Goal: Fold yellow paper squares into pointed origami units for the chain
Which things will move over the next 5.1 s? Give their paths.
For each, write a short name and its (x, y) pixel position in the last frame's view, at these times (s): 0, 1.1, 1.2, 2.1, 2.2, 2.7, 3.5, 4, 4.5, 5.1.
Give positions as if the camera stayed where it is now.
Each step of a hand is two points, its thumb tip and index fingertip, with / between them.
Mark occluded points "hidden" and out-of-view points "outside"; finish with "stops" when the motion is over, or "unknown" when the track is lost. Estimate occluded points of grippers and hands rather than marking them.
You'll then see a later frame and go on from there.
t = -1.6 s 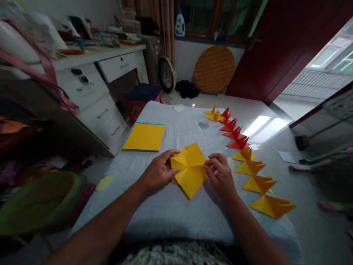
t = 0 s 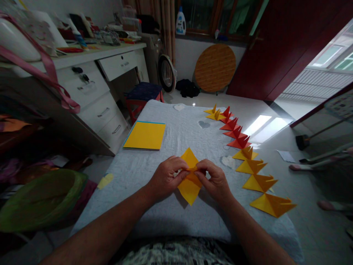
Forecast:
folded yellow origami paper: (190, 175) (183, 171) (183, 169) (182, 166) (184, 166) (183, 167) (182, 168) (181, 167) (183, 166) (188, 166)
left hand: (188, 171)/(190, 172) (186, 164)/(185, 165) (187, 163)/(185, 163) (181, 152)/(179, 149) (182, 163)/(180, 149) (178, 164)/(180, 160) (174, 202)/(181, 178) (173, 199)/(179, 175) (179, 174)/(174, 156) (180, 177)/(182, 172)
right hand: (197, 172)/(195, 173) (203, 174)/(198, 163) (202, 179)/(194, 166) (190, 172)/(189, 161) (190, 172)/(190, 159) (185, 181)/(182, 179) (192, 185)/(184, 174) (195, 172)/(192, 161) (190, 173)/(190, 163) (191, 178)/(193, 155)

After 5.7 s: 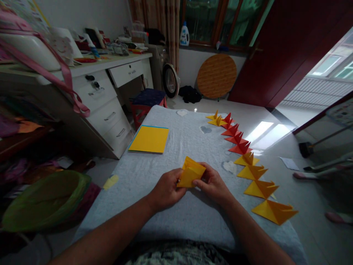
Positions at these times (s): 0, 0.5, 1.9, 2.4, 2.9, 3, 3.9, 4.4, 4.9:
left hand: (184, 187)/(189, 182) (185, 178)/(185, 176) (185, 173)/(180, 157) (184, 173)/(181, 157) (185, 175)/(182, 160) (185, 176)/(182, 161) (184, 177)/(183, 164) (184, 179)/(187, 178) (180, 179)/(186, 181)
right hand: (192, 182)/(192, 169) (193, 178)/(193, 174) (198, 174)/(199, 172) (199, 173)/(200, 174) (197, 173)/(198, 170) (197, 173)/(197, 171) (197, 175)/(196, 175) (197, 177)/(194, 175) (199, 174)/(200, 172)

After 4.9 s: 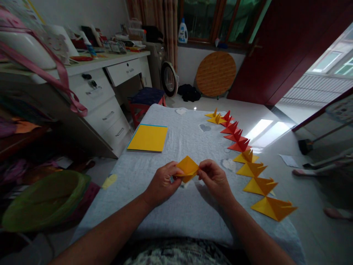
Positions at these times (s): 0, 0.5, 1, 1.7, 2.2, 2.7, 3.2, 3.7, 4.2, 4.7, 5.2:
folded yellow origami paper: (188, 169) (185, 170) (186, 171) (185, 174) (184, 172) stops
left hand: (179, 177)/(185, 179) (184, 179)/(190, 175) (185, 180)/(189, 181) (188, 183)/(190, 177) (188, 182)/(190, 177) (185, 181)/(187, 180) (185, 180)/(187, 178) (181, 181)/(186, 176) (181, 183)/(188, 177) (181, 184)/(188, 178) (184, 177)/(184, 163)
right hand: (198, 172)/(199, 170) (198, 172)/(198, 170) (197, 173)/(197, 171) (197, 171)/(199, 170) (195, 174)/(196, 172) (193, 176)/(194, 170) (194, 176)/(193, 172) (194, 177)/(189, 169) (194, 178)/(191, 170) (194, 176)/(195, 160) (194, 176)/(193, 171)

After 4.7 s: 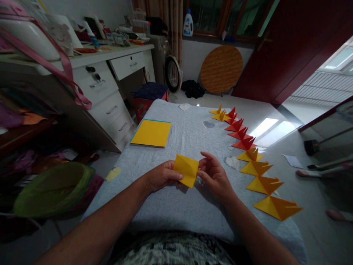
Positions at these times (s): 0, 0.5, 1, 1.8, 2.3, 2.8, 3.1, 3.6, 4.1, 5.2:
left hand: (184, 179)/(191, 174) (187, 172)/(187, 159) (187, 167)/(185, 152) (189, 174)/(185, 166) (190, 176)/(185, 166) (190, 172)/(186, 165) (189, 171)/(185, 166) (186, 170)/(183, 170) (183, 173)/(183, 174) (189, 183)/(191, 180)
right hand: (198, 172)/(199, 156) (197, 172)/(196, 167) (199, 170)/(198, 167) (194, 174)/(192, 173) (194, 175)/(196, 169) (198, 171)/(198, 168) (205, 169)/(199, 167) (204, 169)/(196, 168) (203, 171)/(194, 172) (196, 175)/(198, 169)

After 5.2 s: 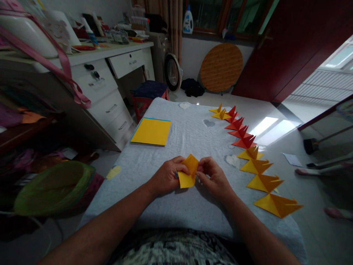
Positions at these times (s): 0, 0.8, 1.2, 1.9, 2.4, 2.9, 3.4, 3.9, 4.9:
folded yellow origami paper: (188, 172) (186, 168) (186, 169) (190, 167) (189, 169) (188, 170) (188, 172) (191, 171) (195, 175)
left hand: (189, 181)/(192, 178) (186, 176)/(186, 173) (189, 177)/(191, 163) (183, 173)/(190, 171) (186, 176)/(194, 166) (189, 178)/(194, 160) (188, 178)/(198, 167) (184, 176)/(197, 165) (188, 178)/(202, 172)
right hand: (197, 173)/(198, 167) (193, 183)/(189, 175) (194, 178)/(190, 177) (202, 163)/(200, 165) (195, 167)/(193, 169) (192, 170)/(193, 170) (191, 172)/(193, 172) (193, 169)/(192, 172) (200, 165)/(198, 166)

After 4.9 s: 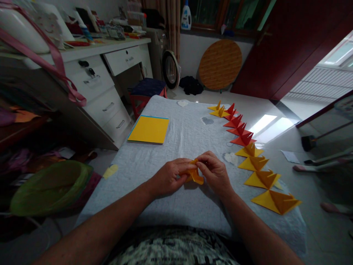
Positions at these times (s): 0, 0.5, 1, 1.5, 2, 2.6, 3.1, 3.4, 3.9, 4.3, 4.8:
folded yellow origami paper: (193, 173) (193, 173) (196, 173) (201, 177) (198, 174) (194, 177) (194, 179) (194, 179) (194, 180) (196, 179) (189, 164)
left hand: (186, 175)/(200, 170) (187, 176)/(201, 171) (189, 177)/(202, 173) (196, 180)/(203, 178) (191, 177)/(203, 171) (189, 179)/(202, 173) (189, 181)/(201, 174) (190, 182)/(202, 175) (190, 182)/(201, 176) (189, 183)/(203, 180) (184, 169)/(191, 163)
right hand: (198, 163)/(196, 164) (199, 164)/(198, 164) (199, 165)/(201, 167) (204, 165)/(203, 168) (204, 165)/(201, 162) (199, 165)/(200, 168) (199, 166)/(201, 169) (199, 166)/(201, 170) (201, 163)/(203, 172) (196, 166)/(200, 171) (203, 169)/(205, 166)

